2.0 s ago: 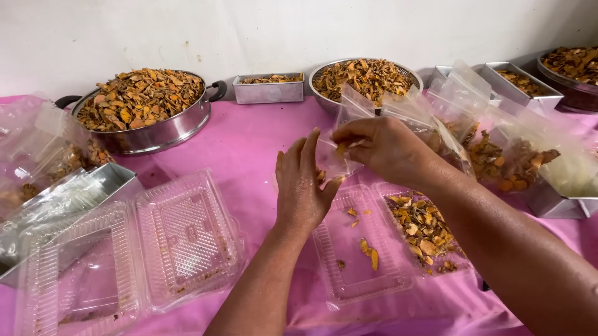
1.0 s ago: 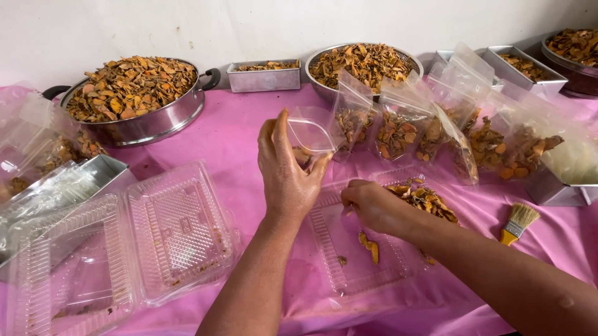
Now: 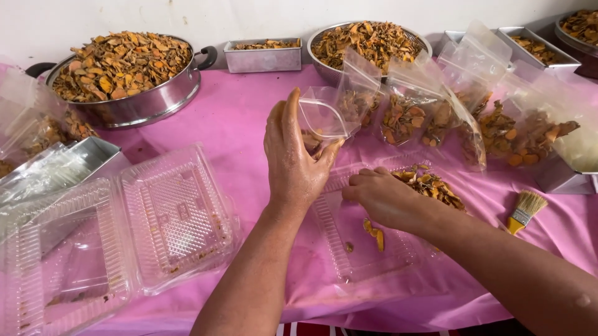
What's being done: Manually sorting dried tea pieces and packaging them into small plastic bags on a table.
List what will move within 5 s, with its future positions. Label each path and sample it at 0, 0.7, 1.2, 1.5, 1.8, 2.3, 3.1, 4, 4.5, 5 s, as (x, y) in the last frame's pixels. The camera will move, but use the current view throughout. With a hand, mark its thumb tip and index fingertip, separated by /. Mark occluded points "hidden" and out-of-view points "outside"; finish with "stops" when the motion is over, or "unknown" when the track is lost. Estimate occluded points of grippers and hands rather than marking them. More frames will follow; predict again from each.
small clear zip bag of tea pieces: (320, 123) (325, 126) (325, 124) (325, 125) (328, 127) (326, 120) (333, 127) (361, 118) (384, 146) (371, 145)
long yellow tea pieces: (375, 233) (374, 237) (366, 229) (367, 183) (368, 94) hidden hidden hidden hidden hidden
small brown tea piece: (349, 246) (349, 246) (349, 246) (349, 246) (349, 246) (349, 246) (385, 94) hidden hidden hidden
left hand: (341, 141)/(294, 91) (341, 143)/(298, 94) (343, 144)/(301, 93) (343, 145)/(300, 93) (343, 148)/(303, 100) (347, 139)/(295, 92) (352, 147)/(306, 98) (335, 138)/(338, 123) (346, 149)/(355, 142) (388, 191)/(338, 107)
right hand: (362, 201)/(349, 202) (389, 237)/(367, 232) (376, 232)/(362, 229) (374, 217)/(360, 216) (366, 105)/(359, 85) (393, 144)/(381, 138) (386, 109)/(384, 96) (379, 92)/(384, 95) (406, 132)/(400, 139) (381, 146)/(380, 168)

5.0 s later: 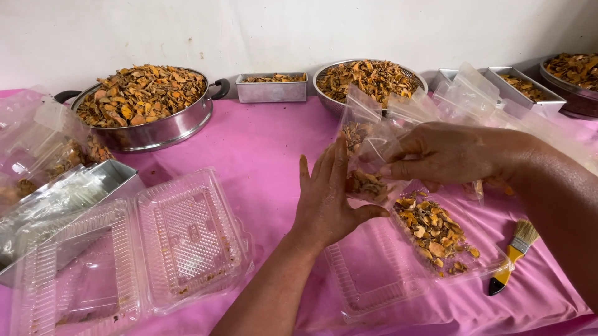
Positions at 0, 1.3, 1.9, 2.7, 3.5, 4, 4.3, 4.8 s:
small clear zip bag of tea pieces: (372, 173) (386, 171) (389, 172) (390, 172) (341, 139) (365, 148) (352, 138) (352, 133)
left hand: (389, 216)/(342, 137) (386, 151)/(382, 147) (385, 152)/(385, 148) (371, 147)/(385, 152) (308, 128)/(308, 128) (395, 168)/(383, 126) (372, 154)/(368, 164) (367, 150)/(364, 131)
right hand: (381, 174)/(381, 194) (399, 147)/(394, 140) (399, 154)/(395, 146) (409, 145)/(398, 135) (381, 176)/(372, 164) (394, 163)/(389, 152) (392, 164)/(395, 160) (403, 156)/(402, 154)

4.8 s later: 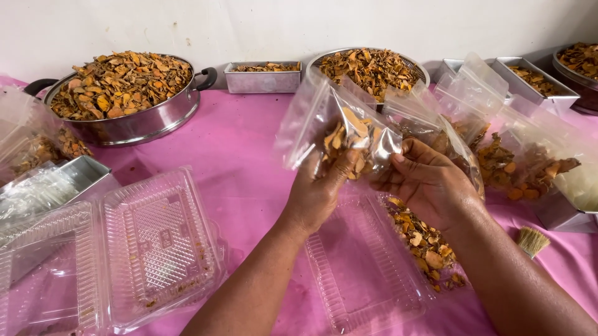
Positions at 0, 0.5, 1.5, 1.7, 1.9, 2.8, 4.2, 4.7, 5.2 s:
small clear zip bag of tea pieces: (340, 133) (335, 130) (330, 120) (324, 128) (318, 129) stops
clear clamshell container with tea pieces: (392, 256) (392, 256) (392, 256) (392, 256) (392, 256) (390, 251) (364, 265) (395, 267) (391, 257)
left hand: (354, 154)/(354, 131) (370, 178)/(360, 144) (309, 159)/(290, 122) (307, 160)/(290, 121) (312, 160)/(294, 123) (326, 186)/(339, 171) (318, 183)/(318, 169) (321, 209)/(316, 201) (315, 209)/(313, 198)
right hand: (397, 159)/(396, 157) (384, 162)/(375, 164) (344, 116)/(346, 122) (333, 128)/(336, 133) (347, 140)/(354, 98) (478, 313)/(448, 269) (389, 275)/(366, 256) (394, 263)/(380, 262) (538, 234)/(494, 215)

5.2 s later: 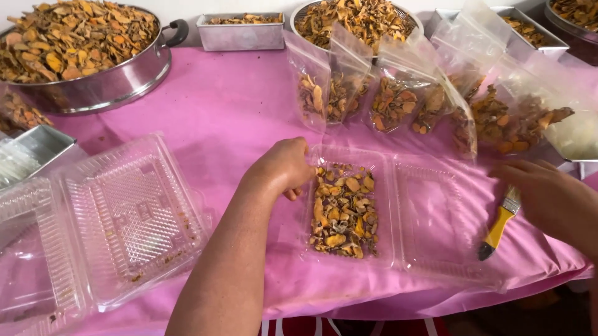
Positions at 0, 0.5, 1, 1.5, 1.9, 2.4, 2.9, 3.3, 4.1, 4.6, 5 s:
clear clamshell container with tea pieces: (391, 215) (399, 217) (414, 217) stops
yellow-handled brush: (502, 217) (533, 225) (531, 175) (392, 146) (385, 154) (387, 146) (393, 147) (389, 137) (400, 185) (387, 151) (387, 165)
left hand: (311, 171)/(307, 160) (317, 174)/(310, 162) (325, 178)/(323, 170) (338, 181)/(325, 170) (337, 182)/(325, 169) (342, 174)/(328, 164) (340, 178)/(325, 167) (343, 177)/(326, 167) (344, 179)/(331, 168) stops
right hand: (529, 187)/(488, 170) (540, 219)/(532, 203) (473, 187)/(470, 166) (377, 160)/(363, 154) (369, 169)/(352, 168) (376, 161)/(363, 151) (377, 165)/(364, 161) (370, 155)/(357, 143) (381, 197)/(368, 190) (372, 168)/(361, 154) (371, 176)/(354, 172)

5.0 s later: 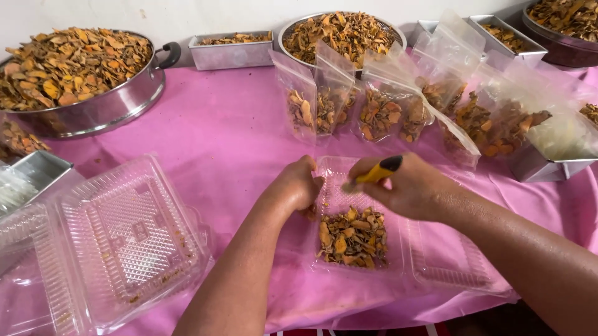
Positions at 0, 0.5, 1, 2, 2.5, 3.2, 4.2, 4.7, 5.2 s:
yellow-handled brush: (374, 174) (392, 186) (508, 164) (534, 117) (505, 170) (472, 178) (414, 153) (402, 174) (420, 147)
small clear zip bag of tea pieces: (458, 138) (458, 138) (479, 134) (481, 122) (474, 130) (479, 119) stops
small yellow tea slice: hidden hidden hidden hidden hidden hidden (333, 194) (330, 181) (325, 187)
left hand: (333, 188)/(322, 178) (327, 184)/(317, 176) (321, 179)/(311, 169) (354, 218)/(364, 198) (321, 226)/(355, 221) (323, 228)/(345, 236) (331, 190)/(344, 177) (330, 181)/(330, 152) (334, 190)/(335, 175)
right hand: (360, 185)/(343, 182) (382, 201)/(368, 193) (473, 159)/(474, 152) (499, 114)/(533, 68) (484, 170)/(482, 135) (444, 183)/(445, 159) (398, 168)/(379, 160) (385, 185)/(378, 182) (399, 151)/(391, 146)

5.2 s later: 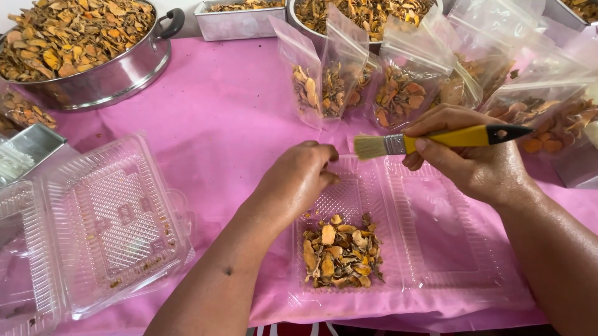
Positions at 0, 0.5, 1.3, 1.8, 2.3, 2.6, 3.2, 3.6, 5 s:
yellow-handled brush: (441, 140) (442, 143) (452, 171) (433, 167) (455, 137) (455, 137) (463, 149) (447, 153) (469, 143)
orange-brown tea slice: hidden hidden hidden hidden hidden hidden (343, 188) (341, 187) (345, 204)
left hand: (336, 182)/(339, 165) (315, 232)/(319, 225) (334, 173)/(339, 154) (336, 165)/(342, 145) (338, 190)/(348, 189) (358, 248)/(340, 246) (348, 186)/(352, 182) (348, 173)/(353, 172) (345, 205)/(348, 205)
right hand: (414, 144)/(406, 137) (417, 149)/(408, 139) (428, 179)/(413, 173) (419, 168)/(408, 168) (430, 136)/(414, 136) (429, 138)/(414, 135) (446, 155)/(432, 151) (421, 158)/(408, 152) (460, 150)/(444, 143)

